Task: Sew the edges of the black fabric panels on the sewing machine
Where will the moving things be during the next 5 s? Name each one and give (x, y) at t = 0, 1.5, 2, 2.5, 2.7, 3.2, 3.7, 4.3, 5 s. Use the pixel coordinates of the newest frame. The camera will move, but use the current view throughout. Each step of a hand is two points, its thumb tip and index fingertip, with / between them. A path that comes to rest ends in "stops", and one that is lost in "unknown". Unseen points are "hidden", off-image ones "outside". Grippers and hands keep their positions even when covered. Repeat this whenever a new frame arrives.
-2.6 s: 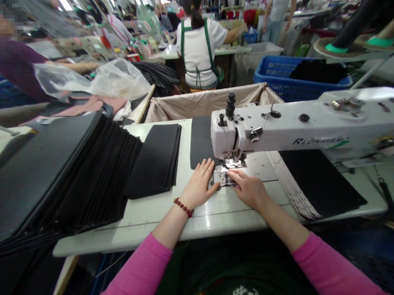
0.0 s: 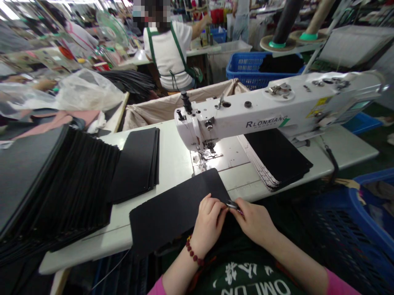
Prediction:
black fabric panel: (179, 209) (195, 232) (113, 206) (15, 176) stops
black fabric panel: (277, 154) (277, 154) (277, 154) (277, 154) (277, 154) (277, 154) (276, 153) (194, 226) (191, 206)
small thread snips: (234, 206) (246, 183) (236, 189) (272, 211) (300, 186) (285, 183) (299, 188) (222, 188) (209, 172)
left hand: (225, 210)/(228, 210) (81, 262)/(103, 245) unknown
right hand: (234, 209)/(237, 212) (233, 190)/(232, 187) (233, 191)/(224, 180) (262, 210)/(259, 210) (287, 184)/(280, 174) (280, 183)/(275, 169) (292, 192)/(281, 184) (221, 191)/(216, 187) (212, 173)/(204, 165)

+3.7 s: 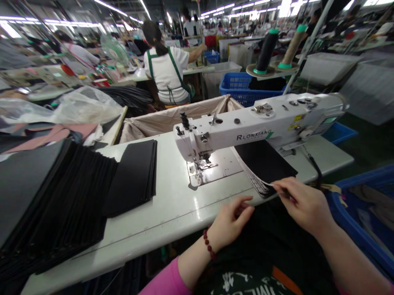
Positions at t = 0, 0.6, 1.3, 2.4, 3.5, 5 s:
black fabric panel: (265, 161) (192, 236) (188, 215) (194, 212) (195, 212) (189, 185)
small thread snips: (285, 193) (218, 195) (205, 181) stops
left hand: (250, 207)/(254, 198) (172, 214)/(171, 196) (195, 203)/(193, 182) (200, 195)/(198, 175) unknown
right hand: (280, 196)/(270, 190) (217, 199)/(212, 195) (209, 182)/(201, 175) stops

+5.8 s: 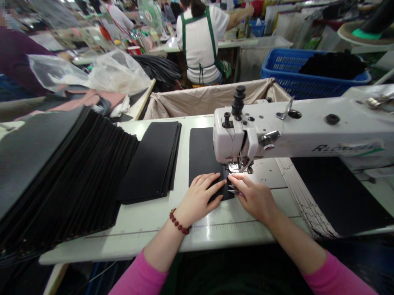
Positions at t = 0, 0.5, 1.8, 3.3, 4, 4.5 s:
black fabric panel: (208, 162) (206, 152) (204, 144) (190, 201) (198, 222) (203, 225)
small thread snips: (235, 191) (234, 191) (235, 190) (241, 191) (277, 227) (278, 260)
left hand: (221, 196)/(227, 182) (221, 193)/(225, 179) (223, 182)/(224, 169) (220, 203)/(207, 179) (226, 254)/(237, 232) (258, 252)/(259, 252)
right hand: (240, 191)/(229, 177) (241, 191)/(229, 176) (241, 192)/(229, 177) (243, 192)/(234, 179) (279, 235)/(265, 217) (280, 266)/(279, 266)

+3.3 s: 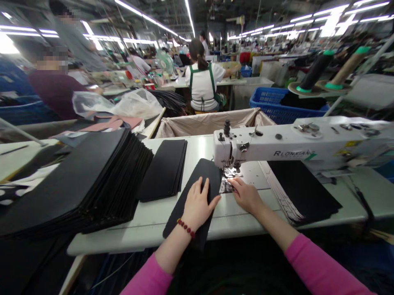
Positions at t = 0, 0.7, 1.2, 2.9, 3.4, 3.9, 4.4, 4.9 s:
black fabric panel: (194, 199) (198, 213) (199, 214) (231, 243) (67, 126) (82, 163) stops
black fabric panel: (303, 188) (303, 188) (303, 188) (303, 188) (303, 188) (303, 188) (304, 183) (228, 221)
small thread snips: (234, 189) (260, 212) (262, 239) (298, 217) (303, 216) (307, 215) (325, 210) (239, 242)
left hand: (218, 197)/(208, 180) (223, 236)/(231, 217) (247, 232)/(248, 233) (165, 229)/(170, 218) outside (85, 214)/(83, 195) (240, 210)/(244, 207) (218, 208)/(220, 190)
right hand: (235, 190)/(228, 180) (262, 218)/(251, 205) (264, 243)/(264, 245) (284, 219)/(279, 212) unknown

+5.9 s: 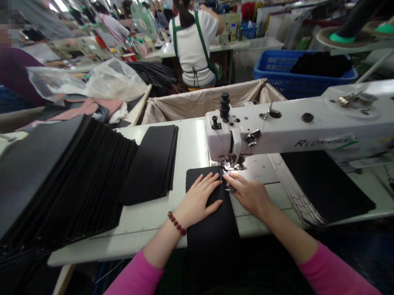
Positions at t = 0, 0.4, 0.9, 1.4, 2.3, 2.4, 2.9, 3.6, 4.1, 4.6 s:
black fabric panel: (211, 221) (212, 220) (213, 220) (213, 219) (212, 218) (212, 216) (210, 202) (208, 182) (204, 166) (201, 155)
left hand: (221, 201)/(224, 184) (223, 202)/(225, 179) (224, 202)/(225, 179) (223, 202)/(225, 179) (221, 199)/(224, 180) (220, 198)/(224, 182) (218, 196)/(224, 183) (216, 194)/(223, 182) stops

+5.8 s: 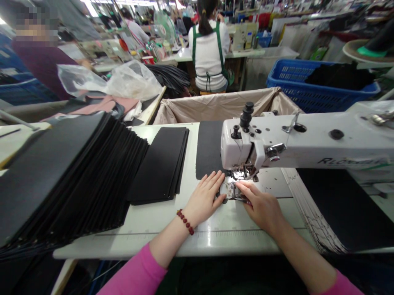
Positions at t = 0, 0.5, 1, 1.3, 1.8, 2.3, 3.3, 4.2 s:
black fabric panel: (210, 150) (210, 148) (210, 150) (209, 151) (204, 170) (182, 239) (208, 236) (208, 233)
small thread snips: (243, 198) (242, 197) (243, 198) (245, 197) (245, 197) (249, 199) (282, 267) (276, 259)
left hand: (226, 195)/(227, 175) (229, 191)/(228, 174) (229, 192)/(228, 176) (223, 187)/(225, 174) (220, 183)/(214, 173) (178, 281)/(203, 243) (266, 255)/(268, 257) (166, 267)/(178, 250)
right hand: (248, 200)/(236, 183) (248, 200)/(236, 184) (247, 200)/(236, 185) (248, 200)/(237, 185) (249, 201)/(238, 187) (254, 205)/(242, 189) (286, 275)/(285, 275) (275, 258)/(261, 244)

